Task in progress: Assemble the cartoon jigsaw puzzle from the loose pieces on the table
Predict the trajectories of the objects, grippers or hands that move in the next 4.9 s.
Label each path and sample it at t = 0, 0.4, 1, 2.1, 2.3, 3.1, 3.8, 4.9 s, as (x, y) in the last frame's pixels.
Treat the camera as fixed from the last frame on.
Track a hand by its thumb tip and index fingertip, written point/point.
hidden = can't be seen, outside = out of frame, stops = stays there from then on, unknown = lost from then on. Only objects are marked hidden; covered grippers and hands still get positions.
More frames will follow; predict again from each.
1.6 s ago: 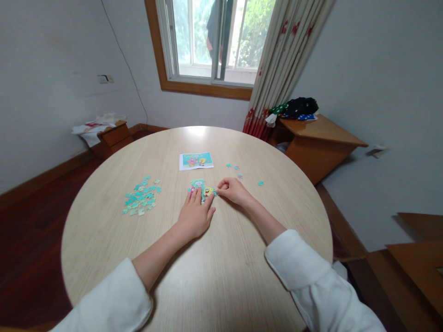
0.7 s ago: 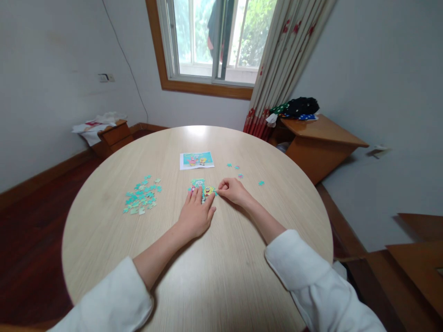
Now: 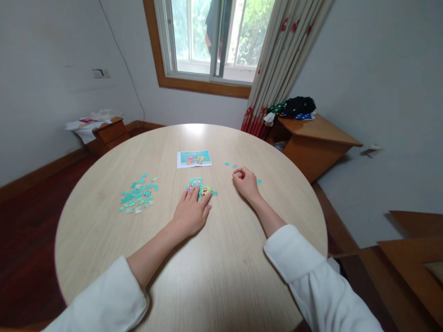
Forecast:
partly assembled cartoon puzzle: (199, 190) (199, 190) (199, 190) (205, 192) (205, 193) (209, 196) (207, 200) (206, 201)
small turquoise puzzle piece: (215, 193) (215, 193) (215, 193) (219, 198) (221, 200) (224, 203) stops
left hand: (209, 205)/(210, 194) (209, 205)/(211, 193) (209, 206)/(211, 194) (209, 207)/(210, 200) (211, 208)/(210, 201) (210, 206)/(212, 204) (196, 195)/(203, 195) (185, 191)/(188, 193)

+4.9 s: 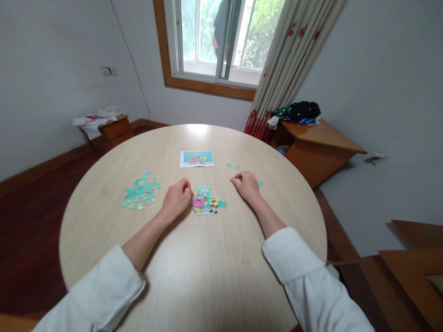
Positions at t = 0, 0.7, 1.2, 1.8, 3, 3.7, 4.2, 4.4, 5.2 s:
teal puzzle piece: (237, 168) (237, 168) (237, 168) (237, 168) (238, 172) (236, 172) (214, 175) (202, 182) (198, 187)
left hand: (187, 190)/(190, 192) (187, 190)/(189, 193) (187, 190)/(189, 193) (187, 191)/(189, 193) (186, 190)/(189, 193) (186, 190)/(188, 193) (187, 188)/(192, 188) (193, 186)/(196, 185) (195, 187)/(198, 187)
right hand: (232, 178)/(235, 180) (232, 179)/(234, 178) (232, 179)/(234, 178) (238, 174)/(234, 172) (239, 174)/(237, 168) (236, 169)/(233, 169) (215, 173)/(213, 173) (202, 180)/(204, 180) (200, 185)/(201, 184)

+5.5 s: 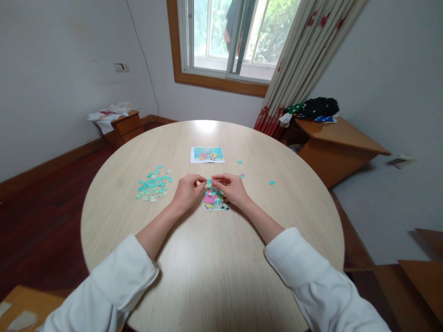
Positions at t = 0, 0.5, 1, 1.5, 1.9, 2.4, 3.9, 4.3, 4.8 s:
left hand: (205, 183)/(207, 183) (206, 182)/(207, 184) (206, 185)/(207, 186) (205, 185)/(206, 187) (205, 186)/(205, 189) (203, 190)/(203, 192) stops
right hand: (211, 183)/(211, 180) (211, 184)/(211, 182) (212, 185)/(211, 184) (213, 185)/(212, 185) (212, 187)/(211, 188) (214, 187)/(212, 189) (216, 189)/(211, 192) stops

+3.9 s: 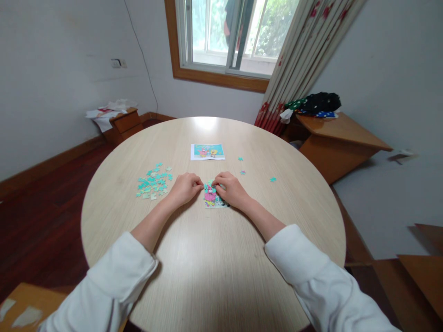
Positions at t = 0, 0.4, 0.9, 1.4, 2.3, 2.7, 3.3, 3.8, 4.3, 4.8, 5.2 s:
right hand: (217, 185)/(211, 189) (217, 187)/(210, 190) (215, 187)/(208, 190) (215, 188)/(208, 190) (214, 188)/(208, 190) (213, 188)/(208, 190) (214, 188)/(209, 190) (230, 179)/(222, 179) (254, 175)/(247, 175) (248, 176)/(245, 170) (244, 177)/(241, 172)

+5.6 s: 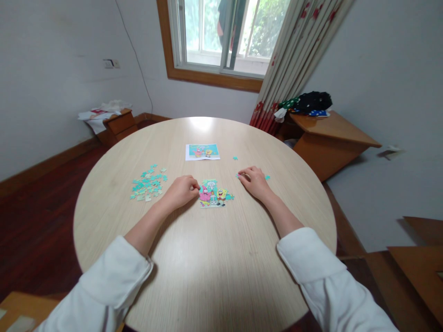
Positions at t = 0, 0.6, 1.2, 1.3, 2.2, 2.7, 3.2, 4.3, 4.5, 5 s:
teal and pink puzzle piece: (238, 175) (238, 175) (238, 176) (238, 176) (238, 176) (239, 176) (240, 175) (237, 172) (230, 175) (214, 185)
left hand: (194, 190)/(199, 192) (195, 189)/(200, 191) (194, 185)/(198, 186) (194, 184)/(198, 186) (194, 185)/(198, 186) (194, 184)/(197, 186) (193, 184)/(198, 186) (195, 183)/(199, 183) (199, 181)/(202, 181) (213, 185)/(213, 177)
right hand: (240, 176)/(238, 175) (240, 177)/(240, 175) (240, 177)/(240, 175) (240, 177)/(240, 175) (240, 177)/(241, 175) (240, 178)/(241, 176) (240, 178)/(238, 177) (236, 175)/(235, 171) (230, 178)/(230, 174) (217, 189)/(214, 183)

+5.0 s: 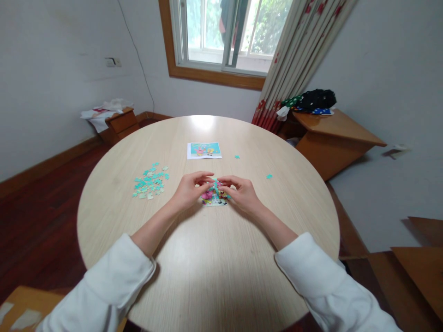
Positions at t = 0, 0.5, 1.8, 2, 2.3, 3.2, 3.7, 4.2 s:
teal and pink puzzle piece: (216, 184) (216, 182) (199, 173) (201, 177) (202, 187) stops
left hand: (215, 184)/(215, 176) (217, 185)/(215, 181) (203, 174)/(200, 171) (203, 176)/(200, 177) (202, 185)/(200, 186) (204, 190)/(200, 193) stops

